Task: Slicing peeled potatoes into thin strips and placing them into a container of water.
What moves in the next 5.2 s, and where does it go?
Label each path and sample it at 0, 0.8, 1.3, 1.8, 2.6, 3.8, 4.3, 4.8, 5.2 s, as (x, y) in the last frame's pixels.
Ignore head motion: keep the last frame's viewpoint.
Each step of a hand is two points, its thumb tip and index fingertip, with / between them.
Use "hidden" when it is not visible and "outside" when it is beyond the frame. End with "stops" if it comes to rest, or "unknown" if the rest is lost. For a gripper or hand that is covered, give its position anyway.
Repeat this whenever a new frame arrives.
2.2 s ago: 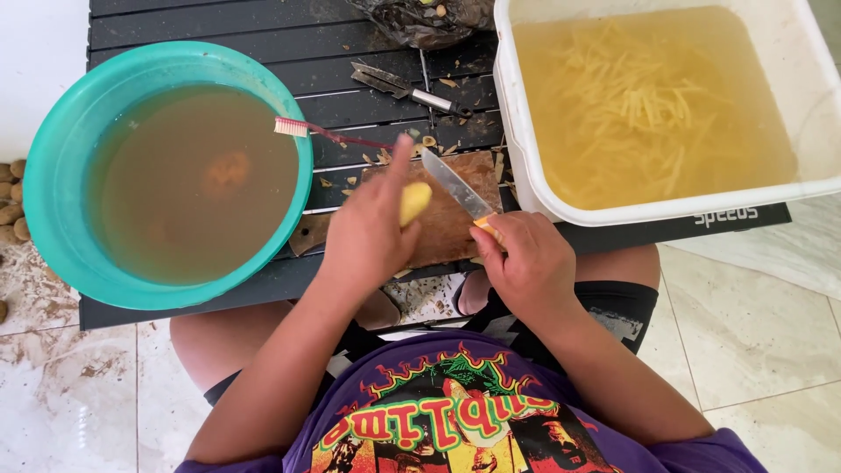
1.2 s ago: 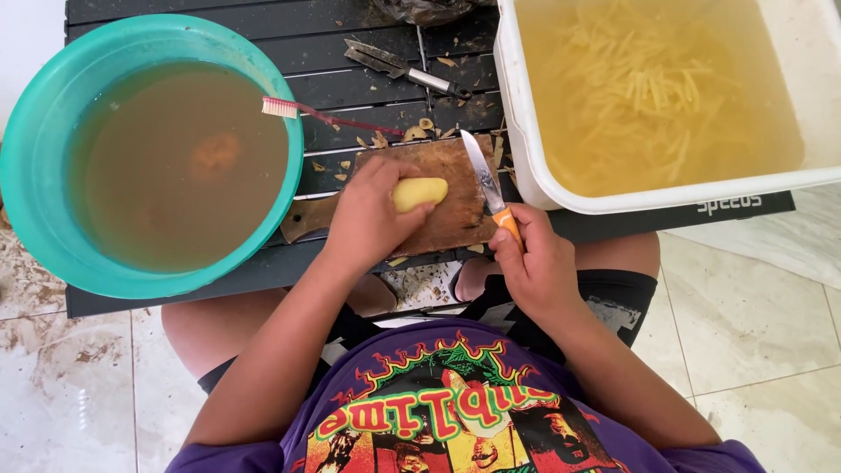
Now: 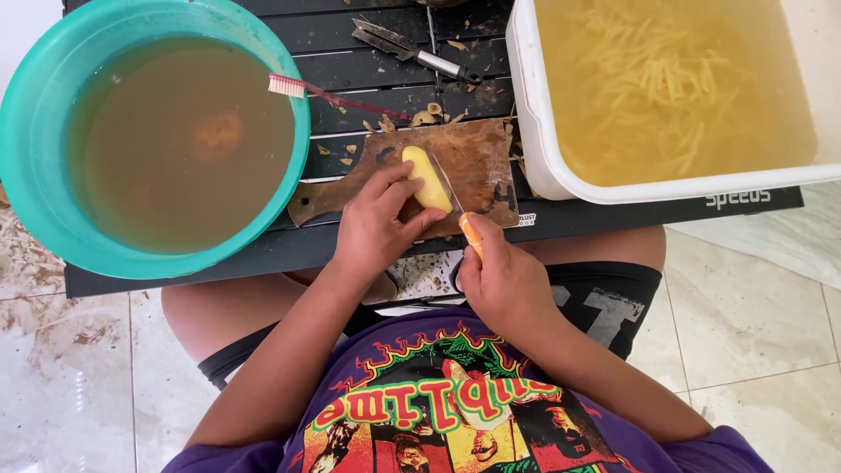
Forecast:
peeled potato: (427, 180) (430, 178) (430, 182) (426, 177) (429, 180) (440, 174) (449, 170) (439, 177) (437, 176)
orange-handled knife: (460, 213) (485, 189) (479, 197) (453, 210) (454, 221) (496, 212) (494, 215) (486, 213) (470, 213)
left hand: (442, 210)/(419, 183) (443, 213)/(418, 184) (440, 211)/(418, 186) (438, 213)/(419, 180) (436, 214)/(419, 180) (452, 212)/(439, 166) (437, 197)/(430, 163) (447, 216)/(443, 190) (442, 211)/(435, 183)
right hand: (470, 251)/(471, 216) (493, 220)/(498, 188) (487, 229)/(492, 193) (463, 257)/(464, 218) (464, 267)/(461, 227) (503, 258)/(510, 214) (501, 256)/(508, 213) (490, 255)/(495, 211) (478, 261)/(480, 217)

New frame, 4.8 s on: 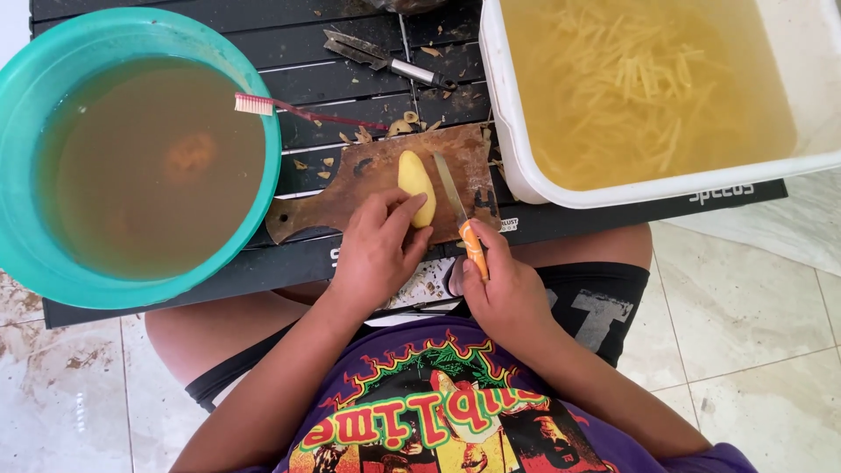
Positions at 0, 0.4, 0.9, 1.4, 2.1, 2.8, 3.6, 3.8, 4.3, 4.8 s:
peeled potato: (415, 188) (413, 187) (397, 196) (395, 198) (421, 186) stops
orange-handled knife: (464, 222) (448, 223) (445, 227) (449, 228) (450, 228) (449, 234) (433, 208) (433, 205) (429, 203) (432, 215)
left hand: (426, 227)/(421, 200) (420, 222)/(411, 194) (405, 229)/(389, 202) (408, 242)/(385, 190) (422, 215)/(411, 183) (422, 215)/(411, 183) (421, 213)/(409, 170) (428, 214)/(412, 158) (428, 217)/(409, 157) (430, 225)/(412, 163)
right hand: (470, 264)/(473, 220) (458, 271)/(457, 227) (459, 278)/(456, 234) (461, 275)/(460, 231) (460, 275)/(460, 232) (457, 278)/(455, 239) (442, 254)/(435, 210) (445, 255)/(437, 210) (445, 251)/(435, 208) (442, 260)/(436, 218)

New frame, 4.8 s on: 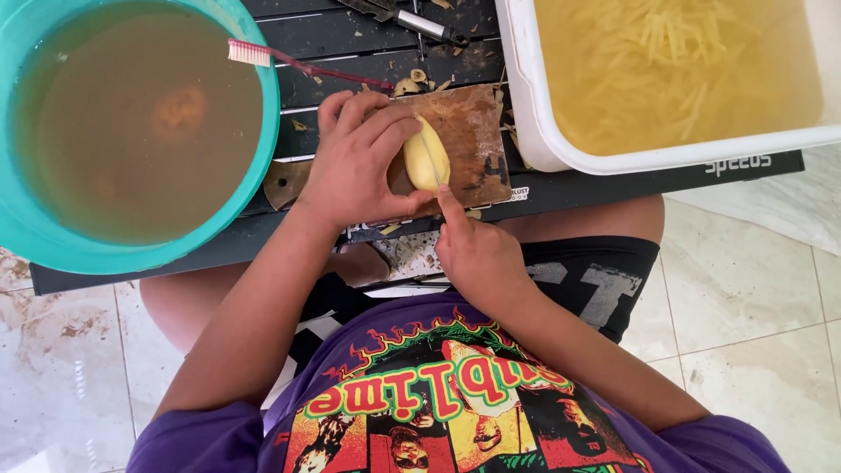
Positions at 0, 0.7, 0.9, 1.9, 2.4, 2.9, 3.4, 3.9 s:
orange-handled knife: (439, 184) (453, 188) (456, 190) (460, 208) (455, 214) (462, 225) (457, 214) (444, 189)
left hand: (438, 194)/(420, 127) (458, 199)/(444, 161) (456, 199)/(454, 139) (453, 208)/(454, 137) (462, 201)/(424, 122) (452, 214)/(412, 126) (450, 202)/(400, 122) (446, 198)/(405, 143)
right hand: (449, 232)/(444, 188) (467, 234)/(460, 188) (476, 239)/(466, 193) (473, 253)/(465, 213) (467, 246)/(464, 210) (478, 263)/(469, 221) (465, 248)/(462, 212) (456, 232)/(446, 191)

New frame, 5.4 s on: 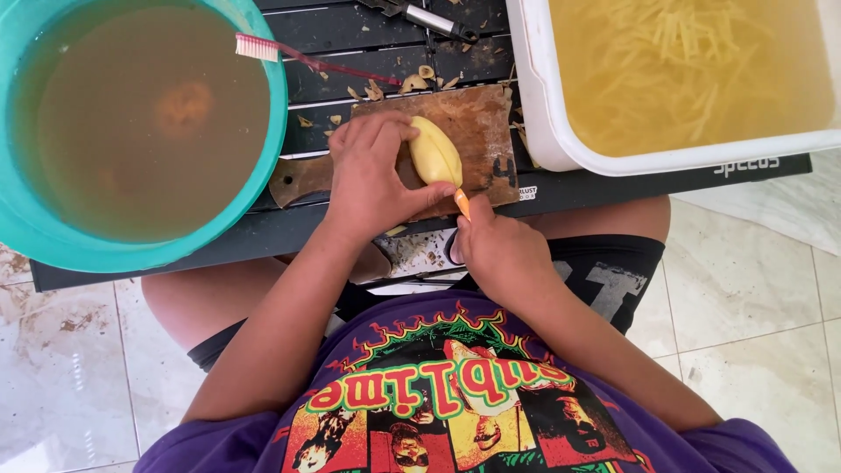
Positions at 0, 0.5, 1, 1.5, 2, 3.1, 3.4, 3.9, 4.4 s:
peeled potato: (435, 154) (437, 153) (433, 153) (432, 152) (431, 153) (409, 164) (406, 154) (410, 166) (413, 160)
orange-handled knife: (459, 193) (467, 204) (478, 230) (454, 186) (451, 184) (465, 192) (464, 198) (460, 190) (451, 189)
left hand: (454, 192)/(413, 137) (452, 193)/(415, 136) (445, 192)/(411, 138) (443, 191)/(411, 139) (445, 191)/(412, 140) (433, 211)/(408, 142) (404, 191)/(408, 143) (418, 215)/(432, 180) (426, 193)/(415, 166)
right hand: (462, 222)/(478, 219) (475, 236)/(489, 232) (488, 261)/(494, 249) (462, 221)/(463, 181) (458, 221)/(454, 185) (475, 227)/(476, 189) (471, 235)/(473, 195) (468, 233)/(468, 189) (460, 231)/(455, 187)

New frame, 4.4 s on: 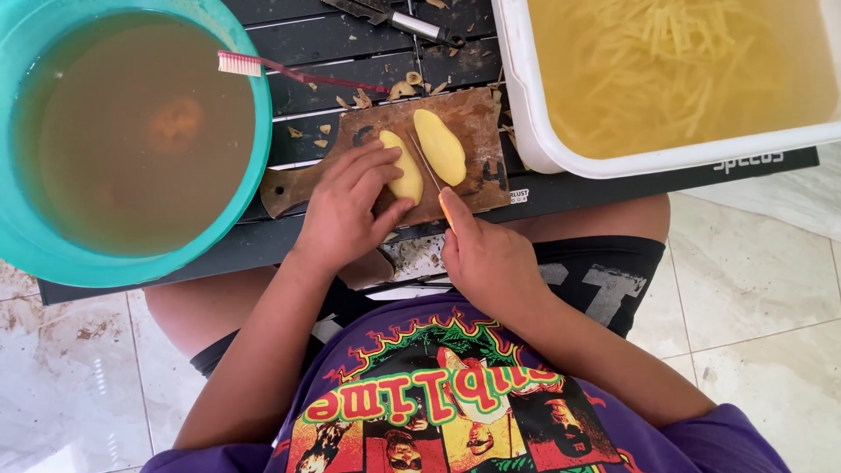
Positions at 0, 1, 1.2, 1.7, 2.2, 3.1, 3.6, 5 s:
orange-handled knife: (440, 194) (422, 193) (418, 186) (431, 210) (436, 205) (421, 199) (421, 199) (426, 214)
left hand: (415, 199)/(403, 173) (411, 198)/(399, 176) (412, 195)/(397, 174) (410, 201)/(396, 178) (412, 203)/(403, 173) (399, 200)/(389, 163) stops
right hand: (450, 237)/(444, 193) (434, 239)/(425, 193) (431, 229)/(422, 183) (445, 255)/(436, 209) (446, 246)/(441, 202) (436, 247)/(428, 204) (432, 251)/(425, 205) (443, 263)/(430, 220)

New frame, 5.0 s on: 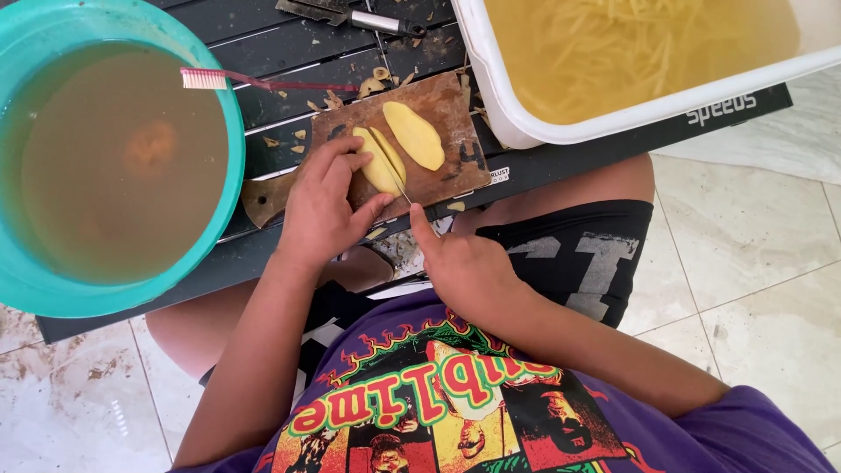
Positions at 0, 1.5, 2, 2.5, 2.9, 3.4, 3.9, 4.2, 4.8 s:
right hand: (433, 250)/(415, 209) (438, 245)/(426, 201) (425, 245)/(410, 202) (415, 255)/(404, 205) (414, 256)/(407, 203) (417, 260)/(403, 205) (420, 256)/(404, 202) stops

